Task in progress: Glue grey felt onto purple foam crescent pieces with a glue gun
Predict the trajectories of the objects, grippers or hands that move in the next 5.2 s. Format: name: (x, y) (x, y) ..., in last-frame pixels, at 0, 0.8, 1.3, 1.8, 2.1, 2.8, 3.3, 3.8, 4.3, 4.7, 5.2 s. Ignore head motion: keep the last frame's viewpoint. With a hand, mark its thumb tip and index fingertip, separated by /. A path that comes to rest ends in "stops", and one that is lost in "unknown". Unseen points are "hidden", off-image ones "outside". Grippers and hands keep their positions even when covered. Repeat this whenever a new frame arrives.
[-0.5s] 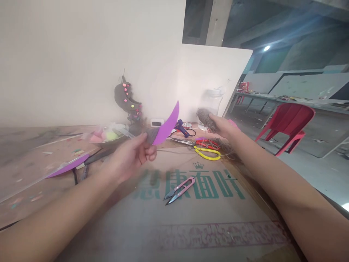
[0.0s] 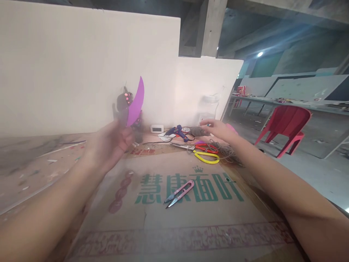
purple foam crescent partly wrapped in grey twine: (131, 116) (145, 131) (162, 141) (162, 152) (167, 157) (165, 153) (168, 155) (168, 156) (167, 156) (167, 155) (164, 150)
ball of grey twine: (198, 131) (210, 136) stops
left hand: (120, 122)/(122, 120) (137, 133)/(138, 137) (154, 145)/(152, 149) (159, 155)/(158, 156) (163, 158)/(154, 144) (163, 159)/(159, 147) (165, 164)/(163, 149) (164, 163)/(162, 150) (162, 165)/(161, 151) (161, 162)/(158, 146) (161, 157)/(161, 162)
right hand: (200, 128)/(200, 124) (213, 107)/(203, 110) (175, 156)/(169, 143) (166, 175)/(170, 175) (173, 154)/(174, 156) (179, 139)/(184, 150) (175, 148)/(180, 159) (174, 149)/(179, 162) (173, 151)/(178, 164) (173, 149)/(178, 162) (175, 148)/(172, 156)

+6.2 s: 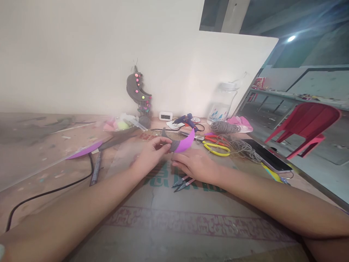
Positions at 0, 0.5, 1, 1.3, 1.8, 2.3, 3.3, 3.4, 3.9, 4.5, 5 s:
purple foam crescent partly wrapped in grey twine: (177, 146) (176, 147) (181, 151) (182, 152) (184, 152) (183, 149) (178, 148) stops
left hand: (171, 145)/(171, 144) (176, 153)/(177, 144) (178, 158)/(179, 147) (178, 158)/(179, 148) (179, 157)/(180, 148) (178, 155)/(179, 145) (169, 148)/(170, 146) (168, 148)/(170, 146) (169, 149)/(173, 147) (168, 148)/(170, 146) (169, 148)/(170, 146)
right hand: (176, 164)/(176, 163) (180, 151)/(180, 154) (181, 145)/(184, 152) (181, 144)/(185, 150) (184, 143)/(187, 149) (196, 142)/(194, 145) (190, 140)/(190, 141) (185, 146)/(184, 145) (182, 151)/(183, 150) (205, 124)/(207, 123) (192, 153)/(187, 157)

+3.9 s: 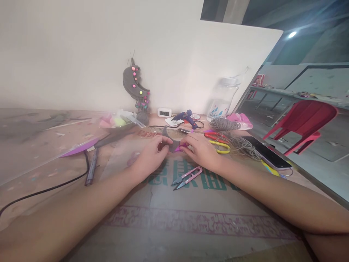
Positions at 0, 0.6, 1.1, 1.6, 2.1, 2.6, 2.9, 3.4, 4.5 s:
left hand: (168, 146)/(172, 144) (167, 145)/(169, 143) (167, 145)/(169, 143) (167, 143)/(169, 141) (175, 155)/(174, 147) (175, 154)/(171, 146) (176, 154)/(172, 145) (169, 140)/(172, 144) (172, 146)/(171, 142)
right hand: (181, 148)/(182, 147) (205, 120)/(207, 120) (192, 150)/(187, 154) (183, 157)/(184, 156) (184, 145)/(182, 147) (188, 143)/(187, 143) (189, 143)/(186, 143) (190, 147)/(188, 149) (191, 146)/(190, 148)

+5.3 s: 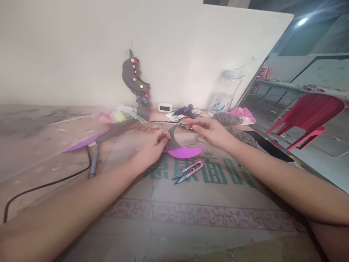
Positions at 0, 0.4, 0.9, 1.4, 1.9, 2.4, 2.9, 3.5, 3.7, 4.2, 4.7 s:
purple foam crescent partly wrapped in grey twine: (175, 148) (176, 150) (176, 149) (174, 145) (176, 145) (176, 148) (178, 150) (183, 143) (183, 144) (181, 144) (178, 146)
left hand: (168, 138)/(169, 140) (169, 138)/(172, 140) (172, 141)/(174, 137) (171, 138)/(171, 133) (173, 138)/(169, 137) (173, 140)/(171, 139) (174, 142)/(172, 140) (179, 147)/(177, 130) (179, 145)/(177, 135) (175, 139)/(176, 142) (176, 140)/(176, 147)
right hand: (192, 128)/(185, 127) (184, 148)/(184, 149) (185, 146)/(184, 149) (192, 133)/(190, 134) (189, 144)/(184, 125) (184, 144)/(184, 145) (184, 142)/(182, 147) (186, 139)/(186, 141) (186, 140)/(186, 143) (185, 142)/(185, 144) (184, 146)/(183, 146)

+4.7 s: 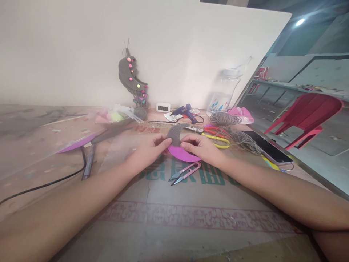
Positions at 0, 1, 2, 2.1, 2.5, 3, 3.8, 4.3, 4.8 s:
purple foam crescent partly wrapped in grey twine: (175, 146) (175, 147) (180, 141) (179, 140) (178, 138) (176, 144) (172, 143) (173, 143) (169, 135)
left hand: (173, 141)/(173, 147) (173, 141)/(176, 146) (154, 131)/(152, 138) (150, 128)/(149, 137) (165, 133)/(164, 139) (170, 136)/(174, 141) (174, 138)/(172, 142) (174, 138)/(172, 143) (168, 133)/(166, 134)
right hand: (181, 146)/(180, 147) (179, 147)/(182, 151) (181, 141)/(186, 147) (182, 140)/(187, 146) (181, 140)/(187, 146) (180, 145)/(186, 150) (181, 144)/(180, 145) (181, 144)/(179, 146) (187, 134)/(190, 139)

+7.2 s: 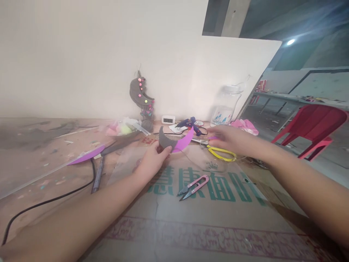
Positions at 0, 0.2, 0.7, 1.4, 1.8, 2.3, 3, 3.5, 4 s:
dark blue glue gun: (190, 123) (190, 123) (192, 118) (206, 149) (205, 153) (204, 153) (204, 154) (205, 153) (206, 151)
right hand: (210, 144)/(207, 135) (203, 131)/(203, 124) (191, 127)/(192, 127) (201, 155)/(201, 153) (198, 160)/(203, 155) (197, 160)/(202, 154) (197, 161)/(201, 154) (198, 158)/(202, 155) (198, 158)/(202, 153)

